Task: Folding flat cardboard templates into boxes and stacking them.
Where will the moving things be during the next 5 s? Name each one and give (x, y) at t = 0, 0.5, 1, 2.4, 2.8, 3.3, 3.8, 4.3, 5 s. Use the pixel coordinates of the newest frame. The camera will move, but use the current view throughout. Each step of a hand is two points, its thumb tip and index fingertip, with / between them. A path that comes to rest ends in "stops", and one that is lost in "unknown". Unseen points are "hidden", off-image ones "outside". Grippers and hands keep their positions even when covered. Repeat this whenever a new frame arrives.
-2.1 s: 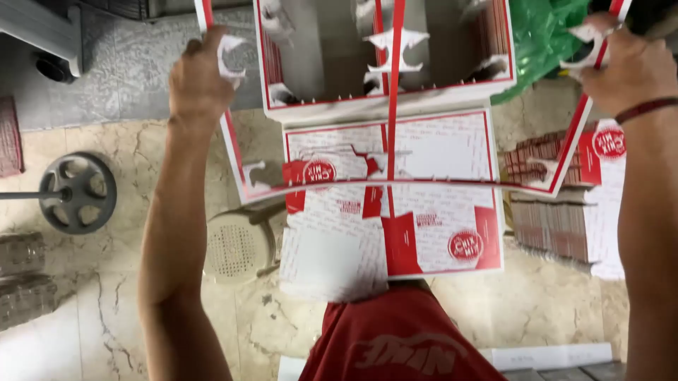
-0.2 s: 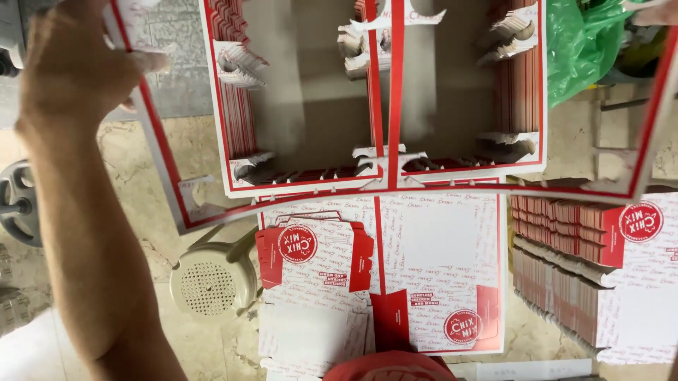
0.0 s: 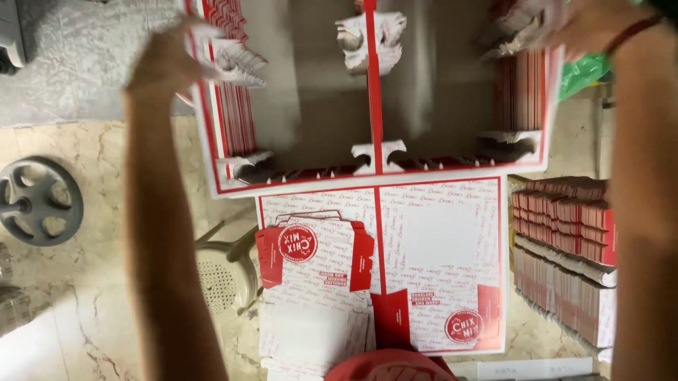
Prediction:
red and white cardboard offcut frame: (373, 37) (371, 58) (364, 151) stops
bundle of die-cut box blanks: (316, 296) (316, 296) (316, 296) (315, 288) (330, 314) (371, 314) (673, 309) (650, 278) (648, 289)
left hand: (222, 82)/(215, 45) (215, 93)/(240, 59) (248, 140)/(231, 118) (290, 359)/(268, 339) (289, 367)/(296, 356) (329, 356)/(320, 337) (605, 360)/(587, 328) (634, 245)/(576, 203) (577, 287)/(566, 250)
right hand: (537, 52)/(549, 16) (517, 64)/(529, 16) (542, 165)/(504, 154) (351, 349)/(370, 317) (392, 328)/(391, 317) (423, 357)/(430, 341) outside outside outside

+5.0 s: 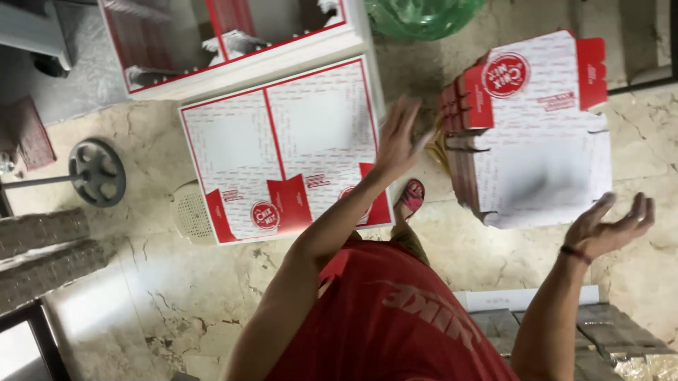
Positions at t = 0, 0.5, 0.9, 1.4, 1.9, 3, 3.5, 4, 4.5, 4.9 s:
batch of printed cardboard sheets: (282, 153) (284, 159) (271, 158) (270, 156) (263, 158) (275, 150) (277, 153) (267, 159) (263, 159) (270, 168)
left hand: (428, 133)/(414, 99) (222, 188)/(209, 181) (200, 190)/(203, 185) (212, 191)/(211, 186) (211, 192)/(212, 184) (215, 200)/(211, 202) (213, 201)/(209, 205) (217, 201)/(214, 204) (215, 204)/(214, 206) (210, 224)/(209, 218)
right hand: (610, 192)/(636, 193) (403, 201)/(414, 196) (403, 200)/(414, 199) (399, 202)/(412, 202) (370, 198)/(387, 192) (371, 208)/(380, 208) (374, 204)/(388, 201) (371, 200)/(394, 189) (365, 209)/(371, 210) (369, 222)/(375, 227)

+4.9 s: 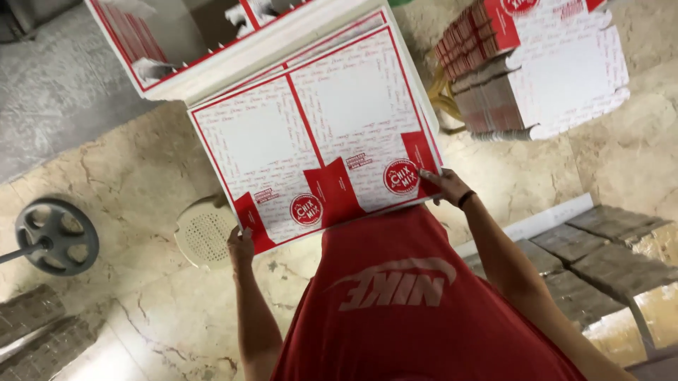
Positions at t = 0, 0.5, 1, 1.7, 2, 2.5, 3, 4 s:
left hand: (249, 228)/(242, 225) (257, 242)/(248, 237) (255, 238)/(245, 231) (263, 215)/(250, 211) (264, 220)/(253, 215) (264, 220)/(254, 215) (264, 218)/(243, 216) (270, 242)/(249, 238)
right hand: (420, 172)/(423, 179) (438, 158)/(436, 159) (436, 160)/(440, 161) (430, 154)/(442, 153) (433, 156)/(442, 159) (432, 157)/(442, 159) (421, 151)/(436, 141) (424, 171)/(429, 181)

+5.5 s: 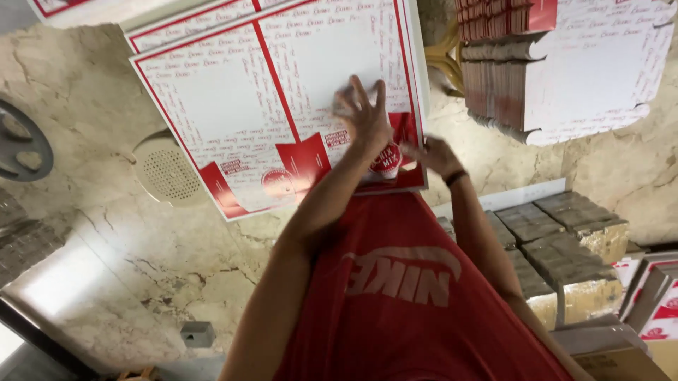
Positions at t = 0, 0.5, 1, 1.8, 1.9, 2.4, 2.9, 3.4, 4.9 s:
left hand: (386, 128)/(380, 82) (380, 106)/(389, 55) (387, 108)/(391, 61) (311, 142)/(339, 109) (304, 154)/(328, 119) (327, 154)/(341, 110) (331, 161)/(339, 113) (293, 194)/(290, 145) (291, 169)/(319, 135)
right hand: (407, 148)/(405, 143) (416, 95)/(407, 119) (418, 117)/(408, 156) (392, 181)/(387, 183) (354, 183)/(349, 184) (335, 187)/(329, 201) (323, 196)/(325, 193) (295, 193)/(304, 191) (310, 191)/(306, 190)

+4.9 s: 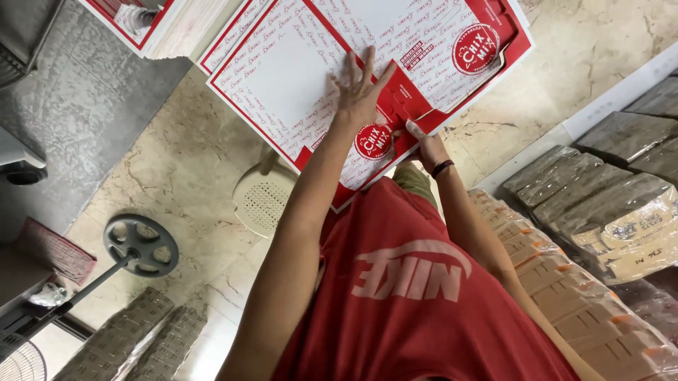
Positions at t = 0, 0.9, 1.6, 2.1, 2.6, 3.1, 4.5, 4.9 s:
batch of printed cardboard sheets: (355, 58) (369, 74) (369, 71) (363, 65) (351, 55) (350, 55) (352, 63) (357, 59)
left hand: (375, 117)/(390, 61) (354, 162)/(327, 114) (314, 159)/(286, 148) (323, 169)/(326, 179) (324, 167)/(320, 171) (300, 153)/(311, 151) (294, 174)/(296, 168) (318, 193)/(325, 184)
right hand: (407, 120)/(401, 126) (356, 182)/(359, 185) (344, 191)/(346, 188) (339, 179)/(358, 179) (329, 163)/(338, 165) (288, 154)/(315, 154) (345, 103)/(351, 103) (382, 108)/(405, 100)

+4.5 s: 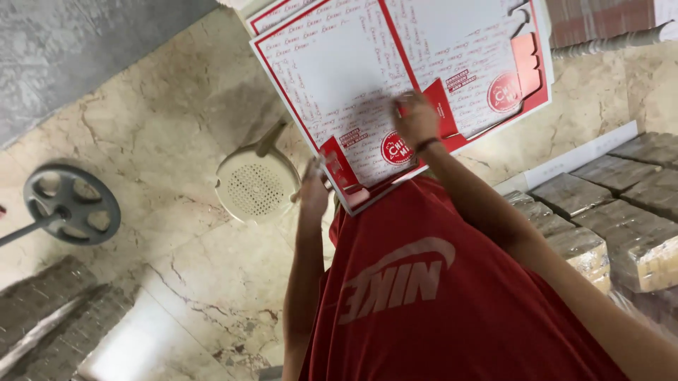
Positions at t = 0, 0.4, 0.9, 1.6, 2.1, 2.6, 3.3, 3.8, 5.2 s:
batch of printed cardboard sheets: (408, 74) (409, 72) (407, 64) (406, 57) (405, 66) (405, 65) (403, 63) (404, 58) (397, 60)
left hand: (322, 165)/(320, 160) (344, 189)/(350, 182) (390, 73)/(347, 55) (389, 80)/(348, 49) (385, 88)/(346, 59) (378, 83)/(352, 60) (424, 80)/(403, 88) (432, 79)/(425, 89) (414, 68)/(406, 70)
right hand: (389, 109)/(393, 111) (417, 123)/(433, 122) (418, 102)/(420, 114) (422, 87)/(421, 111) (443, 92)/(444, 107) (420, 90)/(424, 116) (421, 59)/(435, 78) (406, 69)/(424, 70) (418, 61)/(427, 69)

